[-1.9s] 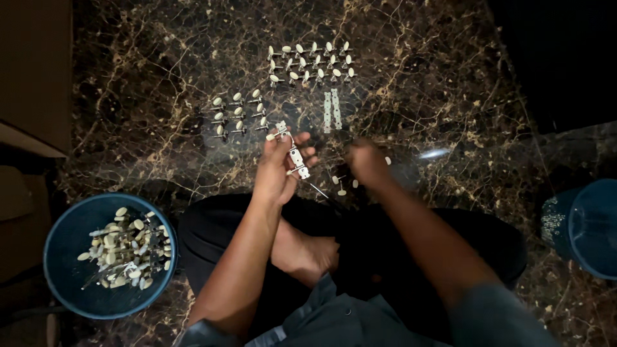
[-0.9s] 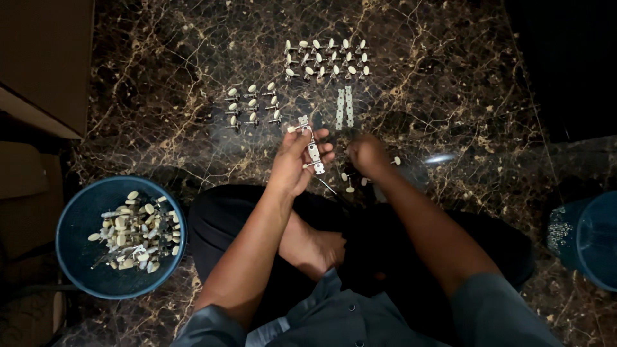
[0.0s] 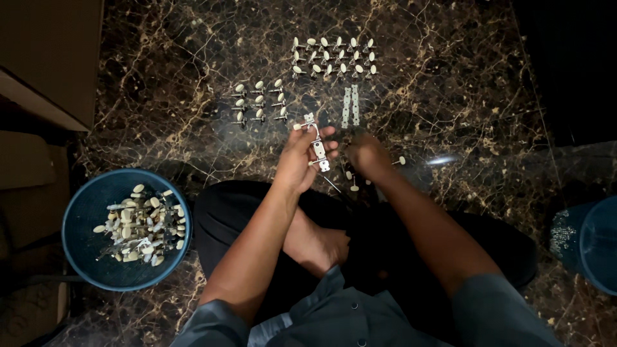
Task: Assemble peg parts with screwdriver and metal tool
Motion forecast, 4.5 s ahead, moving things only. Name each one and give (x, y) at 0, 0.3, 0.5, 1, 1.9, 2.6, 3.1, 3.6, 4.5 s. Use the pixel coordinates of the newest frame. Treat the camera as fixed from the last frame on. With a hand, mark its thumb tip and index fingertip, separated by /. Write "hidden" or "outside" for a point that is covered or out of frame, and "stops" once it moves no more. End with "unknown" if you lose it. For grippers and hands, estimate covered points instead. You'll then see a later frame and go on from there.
left hand: (313, 130)/(314, 125) (321, 133)/(324, 126) (322, 134)/(325, 128) (321, 133)/(324, 128) (322, 130)/(323, 123) (320, 129)/(318, 120) (323, 130)/(320, 120) (324, 132)/(321, 123) (330, 133)/(328, 124)
right hand: (344, 154)/(346, 157) (345, 153)/(345, 152) (345, 154)/(344, 155) (347, 155)/(347, 152) (368, 139)/(360, 132) (336, 165)/(333, 162) (335, 164)/(333, 160) (334, 164)/(335, 162) (352, 164)/(356, 152)

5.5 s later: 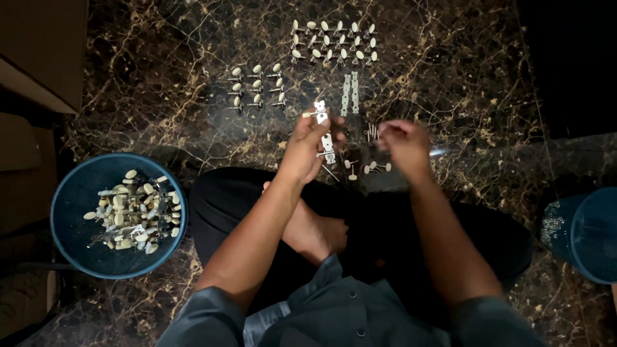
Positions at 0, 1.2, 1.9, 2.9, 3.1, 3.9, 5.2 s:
black-handled screwdriver: (339, 181) (339, 181) (339, 181) (339, 181) (339, 181) (351, 168) (340, 190)
right hand: (383, 128)/(382, 127) (358, 152)/(359, 147) (327, 163)/(327, 160) (328, 165)/(336, 158) (361, 156)/(364, 149) (351, 164)/(345, 158) (342, 180)/(338, 170)

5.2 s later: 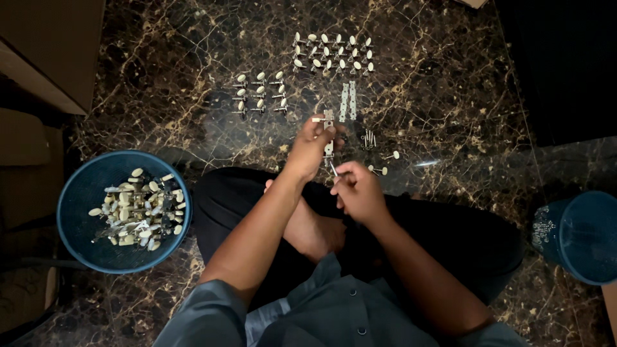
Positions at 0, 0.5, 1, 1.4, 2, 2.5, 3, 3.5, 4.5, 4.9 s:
right hand: (339, 180)/(335, 171) (341, 190)/(339, 164) (348, 188)/(345, 174) (355, 193)/(355, 176) (349, 175)/(353, 159) (352, 178)/(355, 162) (344, 183)/(365, 178) (344, 182)/(364, 172) (351, 185)/(358, 176) (349, 187)/(361, 180)

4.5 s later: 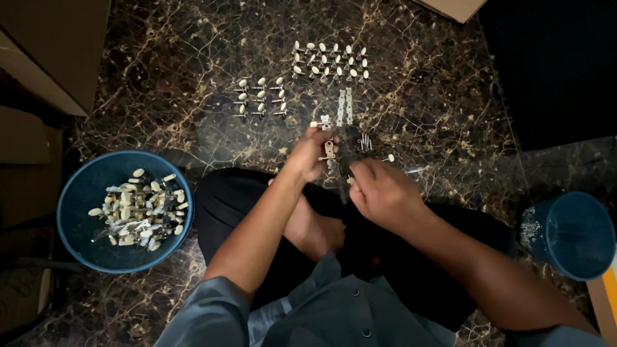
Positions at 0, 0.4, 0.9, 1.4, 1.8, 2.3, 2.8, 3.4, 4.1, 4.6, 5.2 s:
right hand: (353, 181)/(359, 173) (351, 182)/(362, 177) (336, 186)/(357, 179) (342, 180)/(364, 183) (343, 184)/(356, 181) (345, 177)/(357, 181) (352, 179)/(357, 187) (360, 181)/(364, 180) (361, 178)/(365, 182) (349, 176)/(350, 179) (345, 165)/(355, 181)

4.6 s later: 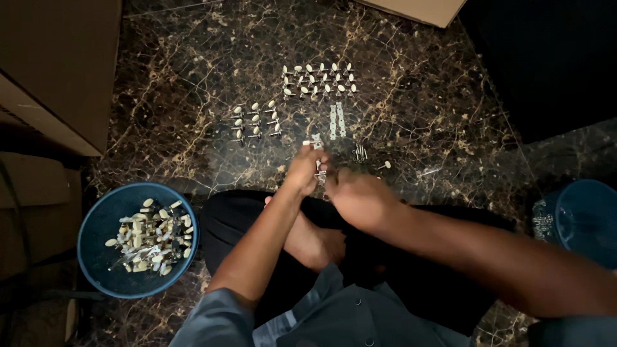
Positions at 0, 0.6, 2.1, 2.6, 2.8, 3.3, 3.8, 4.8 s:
left hand: (323, 150)/(322, 146) (318, 150)/(317, 145) (317, 150)/(317, 147) (317, 149)/(316, 146) (319, 149)/(319, 145) (314, 147)/(314, 146) stops
right hand: (340, 185)/(341, 188) (335, 175)/(348, 189) (349, 192)/(352, 173) (344, 184)/(367, 188) (348, 193)/(353, 185) (347, 190)/(350, 180) (349, 188)/(357, 181) (335, 188)/(348, 191)

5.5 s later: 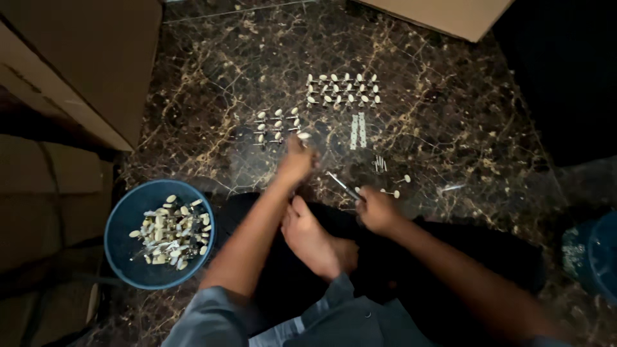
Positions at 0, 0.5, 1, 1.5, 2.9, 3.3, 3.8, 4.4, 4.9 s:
metal tuner plate with pegs: (307, 153) (245, 130) (240, 127) (245, 124) stops
black-handled screwdriver: (347, 190) (323, 185) (323, 183) (330, 176) (339, 177) stops
bare metal mounting plate: (354, 132) (354, 132) (354, 132) (354, 132) (358, 117) (373, 144) (374, 189) (368, 198) (369, 208)
tuning peg with cream knob: hidden (359, 190) (359, 190) hidden (359, 173) (417, 144) (402, 180) (393, 191) hidden
left hand: (311, 151)/(303, 141) (249, 122)/(246, 119) (249, 120)/(239, 117) (282, 106)/(277, 103) (356, 125)/(362, 132) (372, 161)/(380, 158) (374, 186)/(387, 190) (366, 194)/(380, 202) (369, 205)/(374, 217)
right hand: (358, 201)/(361, 201) (334, 200)/(334, 196) (331, 201)/(333, 194) (327, 197)/(336, 190) (358, 178)/(358, 173) (417, 147)/(418, 142) (399, 186)/(403, 177) (389, 196)/(393, 185) (371, 219)/(374, 211)

